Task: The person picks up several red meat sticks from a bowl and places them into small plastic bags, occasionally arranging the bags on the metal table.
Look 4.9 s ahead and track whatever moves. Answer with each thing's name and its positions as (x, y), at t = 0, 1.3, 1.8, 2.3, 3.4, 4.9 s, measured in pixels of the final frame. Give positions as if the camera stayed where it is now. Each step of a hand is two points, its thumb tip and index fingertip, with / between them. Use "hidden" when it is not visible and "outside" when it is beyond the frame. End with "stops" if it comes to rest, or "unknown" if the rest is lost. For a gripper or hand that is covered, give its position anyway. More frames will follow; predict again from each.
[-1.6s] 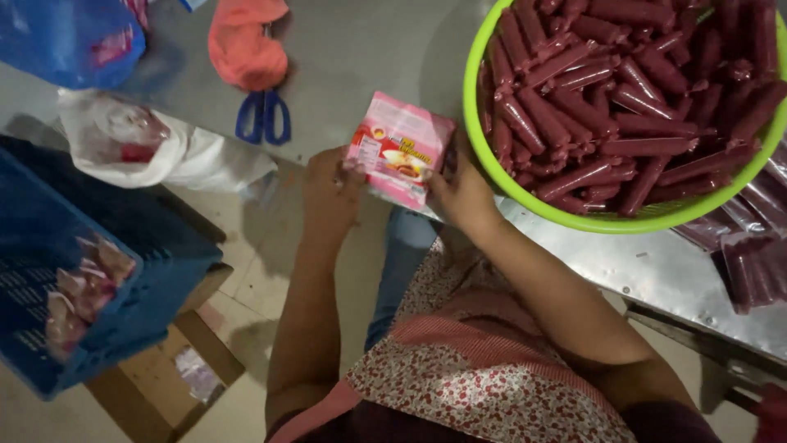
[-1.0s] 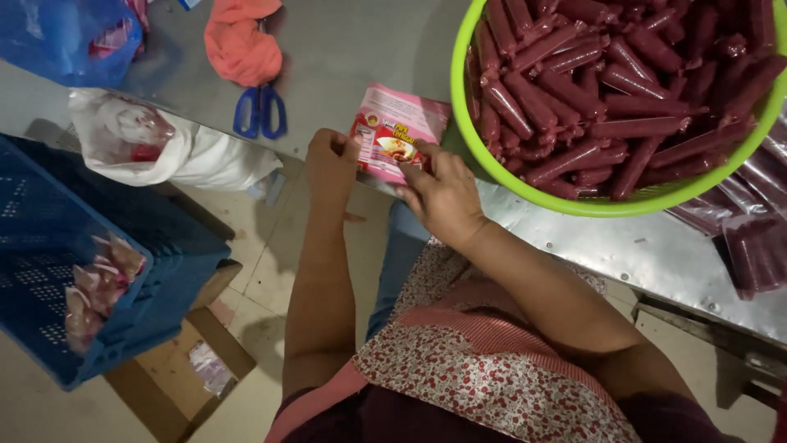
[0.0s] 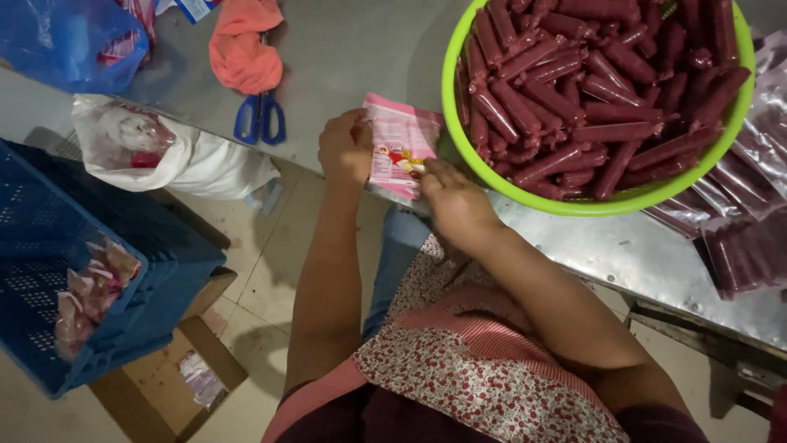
pink printed plastic bag: (398, 145) (467, 243) (512, 246) (536, 261) (573, 267) (632, 85)
handful of red meat sticks: hidden hidden hidden hidden (540, 67) (620, 9)
left hand: (368, 126)/(361, 115) (445, 233)/(441, 182) (499, 240)/(483, 201) (516, 249)/(518, 224) (522, 141)/(555, 102) (645, 22)/outside
right hand: (428, 196)/(427, 186) (497, 238)/(489, 214) (521, 242)/(533, 244) (569, 233)/(576, 226) (618, 240)/(619, 231) outside

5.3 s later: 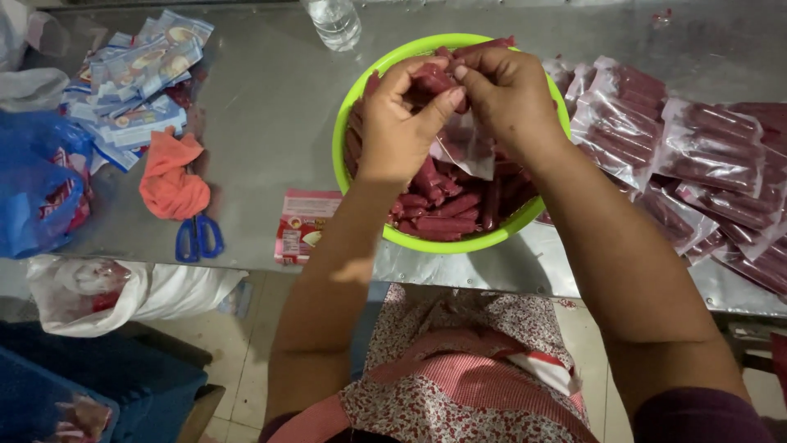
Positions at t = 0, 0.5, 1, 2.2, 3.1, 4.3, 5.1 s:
pink printed plastic bag: (467, 138) (473, 126) (485, 114) (492, 151) (527, 169) (669, 205) (634, 203)
handful of red meat sticks: (435, 84) (459, 94) (489, 119) hidden (588, 182) (715, 212) hidden
left hand: (458, 93)/(443, 65) (424, 11)/outside (439, 160)/(435, 123) (463, 128)/(471, 110) (509, 161)/(521, 127) (681, 161)/(670, 141) (280, 199)/(277, 191)
right hand: (454, 70)/(447, 71) (469, 66)/(460, 63) (503, 54)/(493, 53) (481, 86)/(477, 90) (511, 170)/(514, 144) (669, 222)/(703, 200) (605, 226)/(655, 198)

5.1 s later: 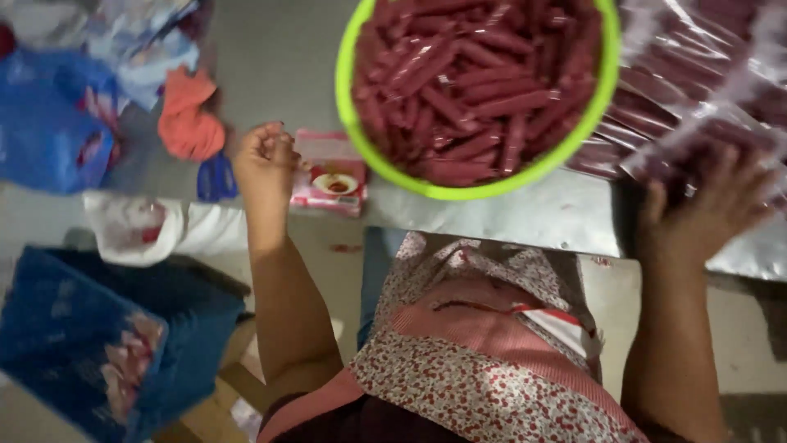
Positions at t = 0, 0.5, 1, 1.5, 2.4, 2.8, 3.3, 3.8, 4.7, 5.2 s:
pink printed plastic bag: (701, 154) (710, 166) (702, 181) (676, 179) (670, 177) (662, 184) (659, 184) (720, 180) stops
pink printed plastic bag: (330, 172) (330, 172) (330, 172) (330, 172) (330, 172) (330, 172) (316, 171) (453, 194) (555, 238) (610, 239)
left hand: (284, 136)/(282, 127) (300, 160)/(280, 151) (296, 160)/(289, 161) (297, 150)/(289, 148) (340, 159)/(330, 158) (355, 179)/(345, 167) (309, 174)/(322, 171) (473, 259)/(480, 248) (544, 258)/(547, 251) (494, 126)/(517, 59)
right hand: (657, 181)/(732, 148) (648, 186)/(726, 159) (619, 178)/(729, 142) (644, 198)/(708, 161) (643, 206)/(687, 173) (628, 204)/(668, 178) (628, 206)/(665, 180) (566, 205)/(487, 201) (581, 233)/(575, 246) (669, 237)/(684, 235)

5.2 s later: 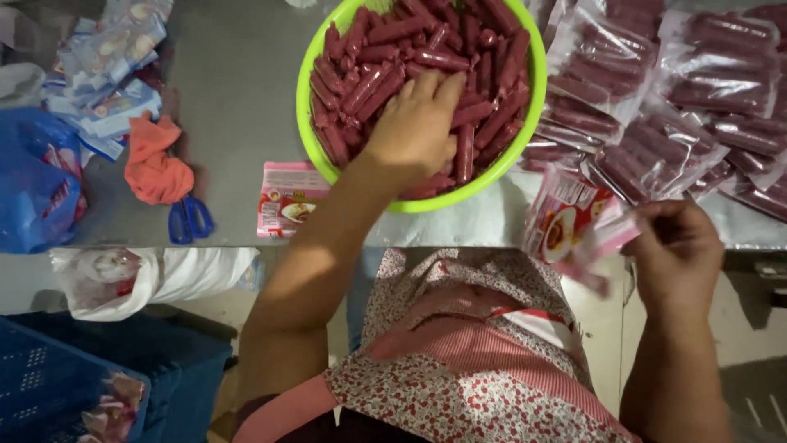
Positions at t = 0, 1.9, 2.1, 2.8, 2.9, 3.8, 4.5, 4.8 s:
pink printed plastic bag: (578, 228) hidden (745, 41) (434, 44) (425, 43) (435, 62) (435, 57) (441, 60)
handful of red meat sticks: hidden (390, 57) (409, 57) (378, 89) (381, 80) (386, 55) (388, 61) (398, 26)
left hand: (454, 138)/(465, 77) (396, 91)/(408, 58) (395, 89)/(406, 35) (373, 79)/(406, 50) (376, 69)/(399, 47) (407, 76)/(407, 20) (402, 70)/(405, 38) (417, 54)/(419, 8)

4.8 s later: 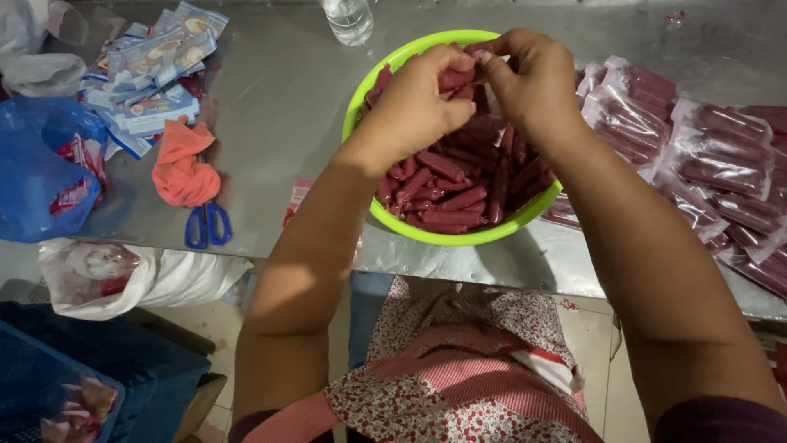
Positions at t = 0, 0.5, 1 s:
pink printed plastic bag: (483, 113) (479, 118) (482, 131)
left hand: (470, 107)/(476, 70) (482, 82)/(473, 71) (461, 107)/(488, 84)
right hand: (482, 55)/(478, 54) (483, 56)/(478, 56) (475, 79)/(471, 72)

